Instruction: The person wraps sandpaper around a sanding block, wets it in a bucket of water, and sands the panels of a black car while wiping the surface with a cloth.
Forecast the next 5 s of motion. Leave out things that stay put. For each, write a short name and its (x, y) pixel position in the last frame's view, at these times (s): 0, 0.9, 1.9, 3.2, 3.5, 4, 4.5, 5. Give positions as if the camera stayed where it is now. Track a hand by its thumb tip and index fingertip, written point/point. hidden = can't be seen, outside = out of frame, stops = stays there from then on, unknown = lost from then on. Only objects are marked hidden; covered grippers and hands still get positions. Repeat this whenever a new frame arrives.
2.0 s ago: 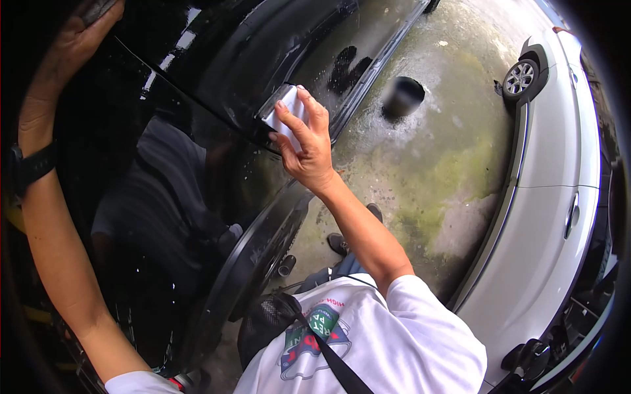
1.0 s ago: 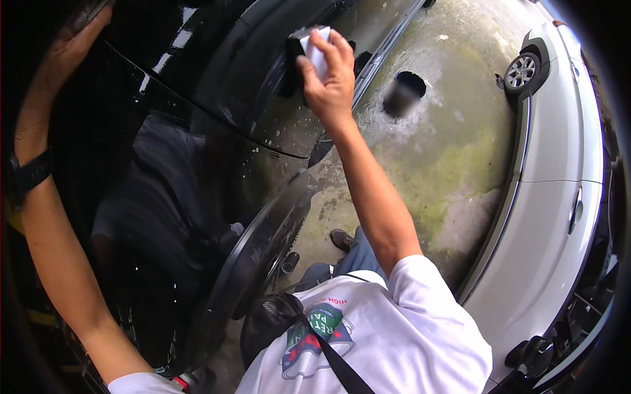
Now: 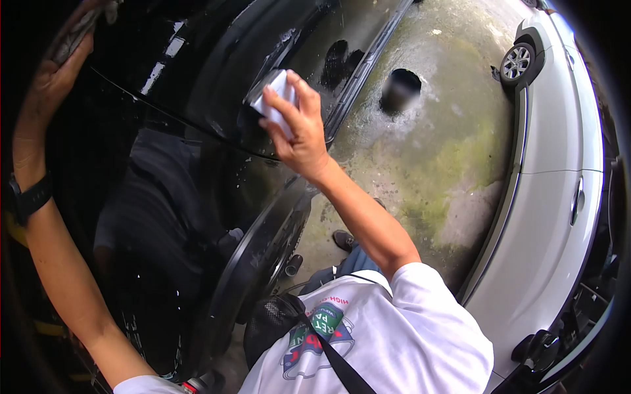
sanding block wrapped in white sandpaper: (276, 100) (266, 123) (338, 144) (450, 163) (448, 178) (479, 212) (453, 185) (323, 137)
grey wet cloth: (75, 37) (75, 38) (144, 34) (239, 81) (298, 15) (363, 3) (273, 42) (148, 31)
left hand: (101, 20)/outside (99, 30)/(116, 4) (158, 39)/outside (250, 94)/(261, 63) (310, 20)/(314, 3) outside (270, 50)/(268, 48) (136, 31)/(135, 23)
right hand: (268, 116)/(268, 86) (260, 134)/(259, 105) (328, 149)/(334, 128) (446, 162)/(449, 147) (445, 175)/(448, 160) (475, 208)/(483, 198) (450, 182)/(458, 167) (311, 141)/(324, 103)

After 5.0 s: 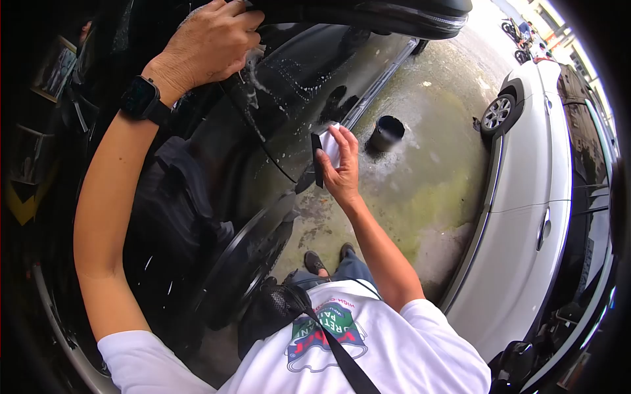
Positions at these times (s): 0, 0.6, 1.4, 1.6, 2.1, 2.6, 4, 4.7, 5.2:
sanding block wrapped in white sandpaper: (326, 152) (280, 119) (279, 140) (275, 85) (292, 118) (298, 114) (301, 110) (296, 121) (299, 116)
grey wet cloth: (251, 49) (256, 58) (258, 56) (261, 62) (260, 60) (252, 47) (249, 47) (253, 50) (246, 43)
left hand: (244, 45)/(245, 39) (249, 54)/(244, 44) (253, 48)/(248, 38) (256, 51)/(250, 41) (256, 50)/(247, 42) (263, 53)/(251, 44) (253, 46)/(243, 38) (252, 46)/(243, 40) (250, 40)/(240, 35)
right hand: (318, 154)/(331, 128) (267, 134)/(273, 109) (266, 152)/(268, 129) (265, 105)/(268, 79) (282, 128)/(289, 108) (287, 125)/(295, 106) (288, 124)/(297, 102) (280, 140)/(289, 118) (288, 126)/(299, 104)

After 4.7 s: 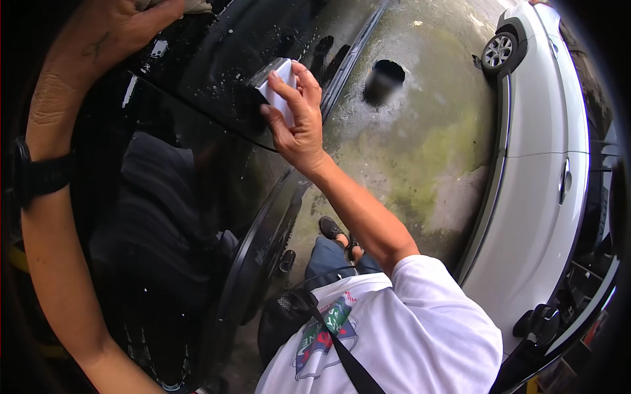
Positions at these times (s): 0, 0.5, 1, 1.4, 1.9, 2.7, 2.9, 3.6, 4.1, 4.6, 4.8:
sanding block wrapped in white sandpaper: (278, 88) (281, 79) (307, 50) (334, 12) (312, 43) (322, 29) (305, 48) (296, 67) (300, 68) (300, 60) (331, 1)
grey wet cloth: (173, 5) (160, 0) (157, 2) (158, 3) (155, 3) (158, 0) outside (152, 4) (154, 2) stops
right hand: (261, 118)/(265, 86) (268, 97)/(276, 64) (290, 59)/(304, 33) (316, 15)/outside (298, 50)/(310, 25) (302, 43)/(315, 18) (291, 68)/(299, 40) (286, 79)/(293, 48) (288, 84)/(294, 54) (287, 75)/(297, 45) (315, 8)/outside

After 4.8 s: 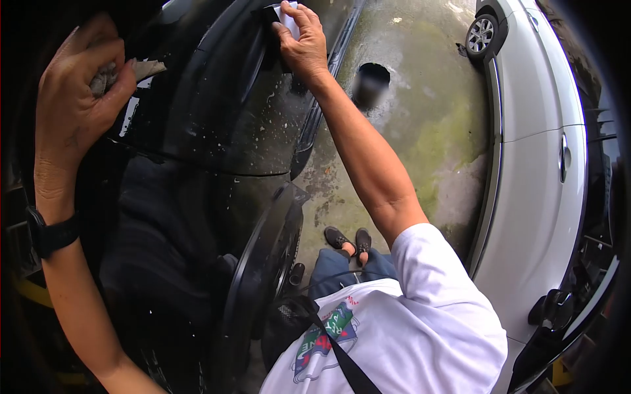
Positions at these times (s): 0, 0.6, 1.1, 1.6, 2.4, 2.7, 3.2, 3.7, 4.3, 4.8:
sanding block wrapped in white sandpaper: (283, 24) (264, 54) (184, 109) (171, 117) (206, 34) (221, 94) (246, 71) (359, 137) (498, 173) (483, 134)
grey wet cloth: (110, 78) (111, 78) (133, 81) (124, 78) (92, 72) (88, 72) (94, 69) (69, 97) (266, 62) (283, 32)
left hand: (123, 65)/(106, 67) (119, 69)/(104, 69) (124, 74)/(106, 75) (122, 70)/(109, 67) (93, 55)/(83, 60) (94, 55)/(82, 59) (98, 55)/(87, 60) (127, 76)/(128, 43) (294, 58)/(288, 37) (315, 21)/(308, 8)
right hand: (269, 35)/(278, 13) (251, 69)/(257, 42) (193, 151)/(170, 125) (176, 156)/(152, 128) (190, 63)/(190, 27) (213, 108)/(207, 75) (230, 95)/(232, 65) (351, 141)/(354, 121) (491, 177)/(497, 167) (478, 135)/(481, 126)

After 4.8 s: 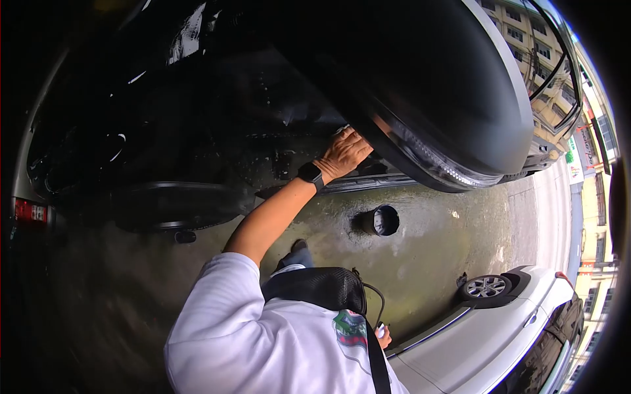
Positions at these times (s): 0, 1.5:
sanding block wrapped in white sandpaper: (380, 332) (436, 263)
grey wet cloth: (344, 132) (255, 187)
left hand: (367, 150)/(374, 140) (259, 168)/(229, 150)
right hand: (376, 329)/(386, 326) (431, 265)/(437, 255)

